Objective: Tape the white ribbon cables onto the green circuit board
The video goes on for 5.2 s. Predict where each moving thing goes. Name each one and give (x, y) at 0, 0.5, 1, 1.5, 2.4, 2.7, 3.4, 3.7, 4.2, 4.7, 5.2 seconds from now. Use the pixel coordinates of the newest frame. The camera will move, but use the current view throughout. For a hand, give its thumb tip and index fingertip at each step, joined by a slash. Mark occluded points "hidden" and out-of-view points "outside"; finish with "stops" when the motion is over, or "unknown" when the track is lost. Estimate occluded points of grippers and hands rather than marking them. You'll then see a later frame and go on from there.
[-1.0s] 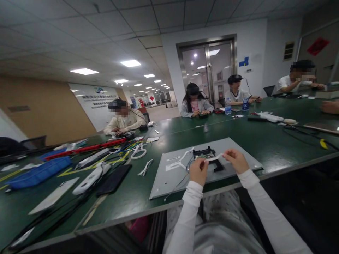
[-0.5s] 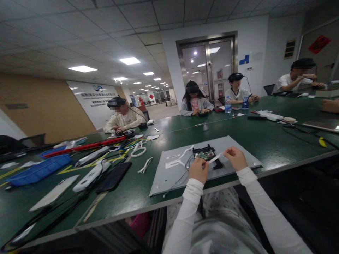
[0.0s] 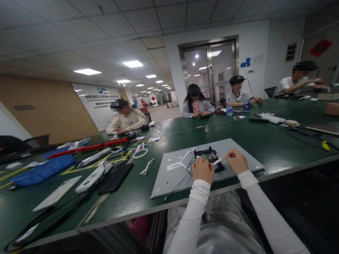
left hand: (211, 164)/(209, 165) (212, 163)/(209, 164) (211, 164)/(208, 164) (212, 165)/(209, 164) (212, 166)/(209, 165) (212, 166)/(209, 165) (213, 166)/(209, 164) (214, 167)/(216, 167) (214, 168)/(217, 168) (213, 167)/(215, 170) (210, 169)/(212, 170)

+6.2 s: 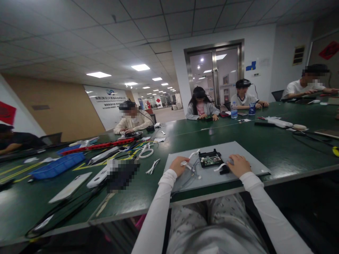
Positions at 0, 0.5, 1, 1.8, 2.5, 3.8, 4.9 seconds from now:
white tape strip: (186, 165) (187, 166) (187, 165) (186, 163) (194, 164) (194, 165) (194, 167)
left hand: (184, 167)/(190, 162) (185, 166)/(189, 163) (182, 163)/(186, 161) (184, 162)/(187, 159) (190, 166)/(193, 163) (191, 167)/(194, 164) (187, 165)/(189, 165)
right hand: (229, 162)/(230, 159) (229, 163)/(229, 160) (229, 162)/(229, 160) (224, 162)/(221, 156) (202, 168)/(200, 168) (205, 165)/(204, 167) (204, 168)/(203, 170)

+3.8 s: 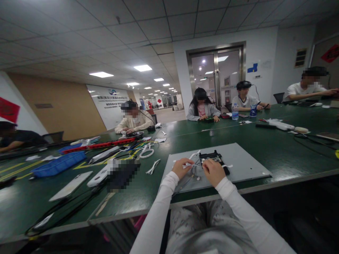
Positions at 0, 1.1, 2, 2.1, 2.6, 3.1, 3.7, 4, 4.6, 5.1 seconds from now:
left hand: (191, 167)/(194, 164) (187, 166)/(189, 165) (186, 167)/(191, 167) (186, 168)/(191, 168) (185, 168)/(192, 168) (184, 167)/(188, 168) (192, 173)/(198, 170) (193, 173)/(198, 171) (194, 174)/(199, 172) (190, 166)/(188, 157)
right hand: (205, 166)/(204, 168) (204, 169)/(203, 170) (204, 170)/(203, 172) (204, 170)/(203, 172) (204, 170)/(203, 172) (204, 170)/(203, 171) (204, 171)/(204, 172) (205, 172)/(204, 173) (205, 174)/(201, 175) (205, 173)/(203, 176)

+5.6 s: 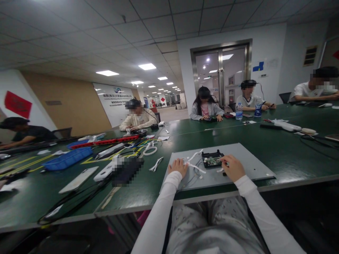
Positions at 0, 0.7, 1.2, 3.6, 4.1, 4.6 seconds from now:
gray display panel with circuit board: (214, 168) (212, 170) (208, 172) stops
left hand: (187, 164)/(182, 159) (185, 167)/(180, 162) (179, 172)/(175, 167) (176, 155)/(179, 149) unknown
right hand: (224, 163)/(220, 161) (243, 163)/(250, 160) (239, 167)/(245, 162) unknown

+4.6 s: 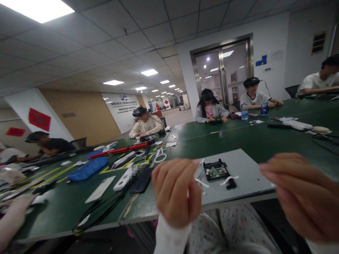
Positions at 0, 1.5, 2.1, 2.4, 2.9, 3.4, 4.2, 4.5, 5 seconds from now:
left hand: (191, 180)/(194, 170) (195, 165)/(196, 165) (200, 167)/(200, 168) (200, 168)/(201, 166) (200, 169)/(202, 167) (201, 170)/(202, 169) stops

